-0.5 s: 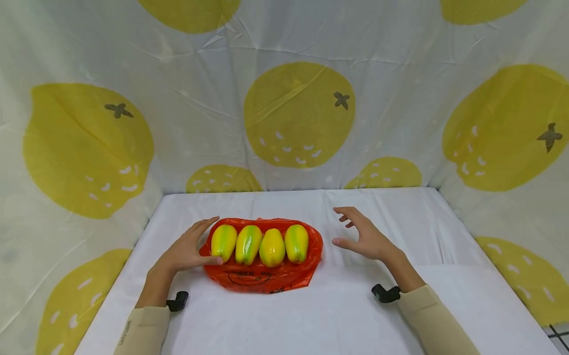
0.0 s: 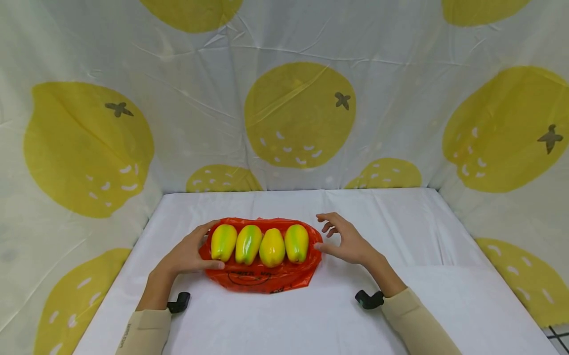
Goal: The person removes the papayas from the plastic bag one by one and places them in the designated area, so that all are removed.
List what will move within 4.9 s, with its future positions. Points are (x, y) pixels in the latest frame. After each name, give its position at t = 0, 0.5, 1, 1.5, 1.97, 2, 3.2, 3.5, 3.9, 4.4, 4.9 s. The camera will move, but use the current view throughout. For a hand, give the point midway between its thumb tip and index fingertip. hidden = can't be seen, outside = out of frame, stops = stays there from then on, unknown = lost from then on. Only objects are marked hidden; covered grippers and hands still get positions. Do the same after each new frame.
yellow papaya: (297, 244) (297, 244) (297, 244) (296, 241) (297, 240) (297, 240) (325, 231) (332, 232) (336, 240) (334, 245) (334, 246)
right hand: (309, 232) (300, 236) (294, 240) (289, 241) (291, 240) (291, 240) (320, 232) (327, 234) (331, 240) (329, 246) (328, 246)

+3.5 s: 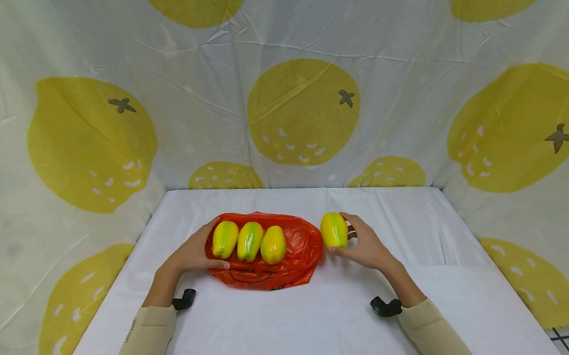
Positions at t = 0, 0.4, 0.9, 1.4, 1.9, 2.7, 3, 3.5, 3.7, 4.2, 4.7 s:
yellow papaya: (334, 231) (338, 238) (337, 244) stops
right hand: (329, 232) (333, 239) (331, 245) (331, 244) (332, 241) (332, 232) (329, 229) (319, 225) (312, 225) (295, 229) (283, 233)

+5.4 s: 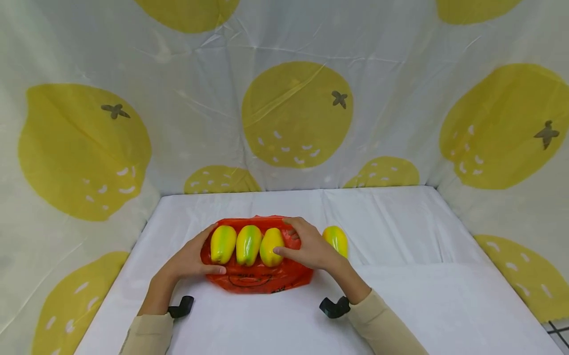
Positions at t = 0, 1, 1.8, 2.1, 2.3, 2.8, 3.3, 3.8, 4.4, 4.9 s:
yellow papaya: (272, 247) (271, 246) (274, 246) (274, 245) (276, 242) (281, 240) (296, 235) (310, 230) (329, 224) (344, 221)
right hand: (273, 236) (265, 243) (264, 245) (266, 243) (267, 240) (272, 239) (286, 234) (302, 228) (322, 222) (337, 219)

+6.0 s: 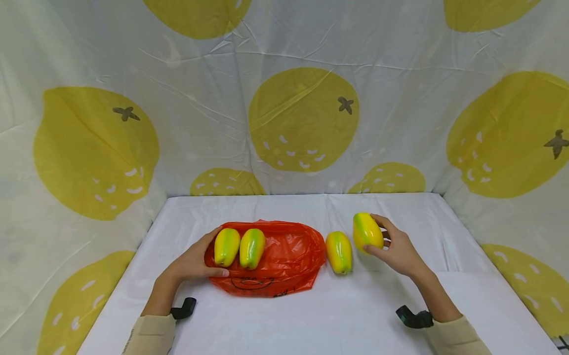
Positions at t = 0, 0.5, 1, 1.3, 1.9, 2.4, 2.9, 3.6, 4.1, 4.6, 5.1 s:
yellow papaya: (367, 234) (368, 242) (365, 246) (362, 247) (358, 247) stops
right hand: (361, 232) (363, 238) (360, 242) (356, 244) (351, 244) (349, 246) (352, 243) (356, 232) (346, 226) (321, 226) (295, 229)

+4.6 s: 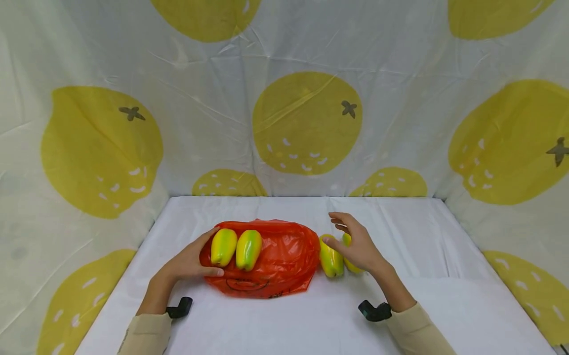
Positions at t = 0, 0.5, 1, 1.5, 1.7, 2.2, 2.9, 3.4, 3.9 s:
right hand: (321, 228) (295, 231) (274, 236) (259, 243) (255, 245) (248, 247) (244, 248) stops

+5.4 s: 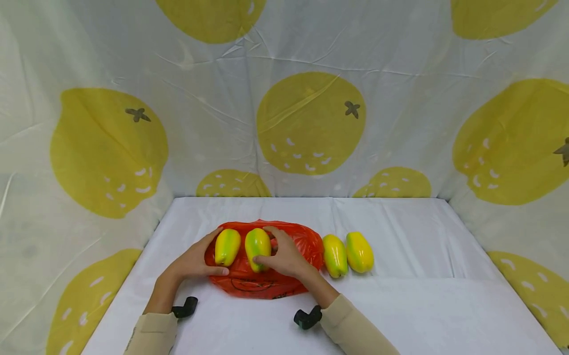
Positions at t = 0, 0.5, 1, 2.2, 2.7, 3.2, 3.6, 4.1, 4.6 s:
yellow papaya with green stripe: (258, 249) (267, 246) (274, 243) (304, 233) (313, 231) (327, 229) (342, 227) (363, 228) (373, 231)
right hand: (252, 243) (260, 239) (269, 235) (298, 225) (309, 223) (324, 221) (339, 221) (361, 221) (370, 223)

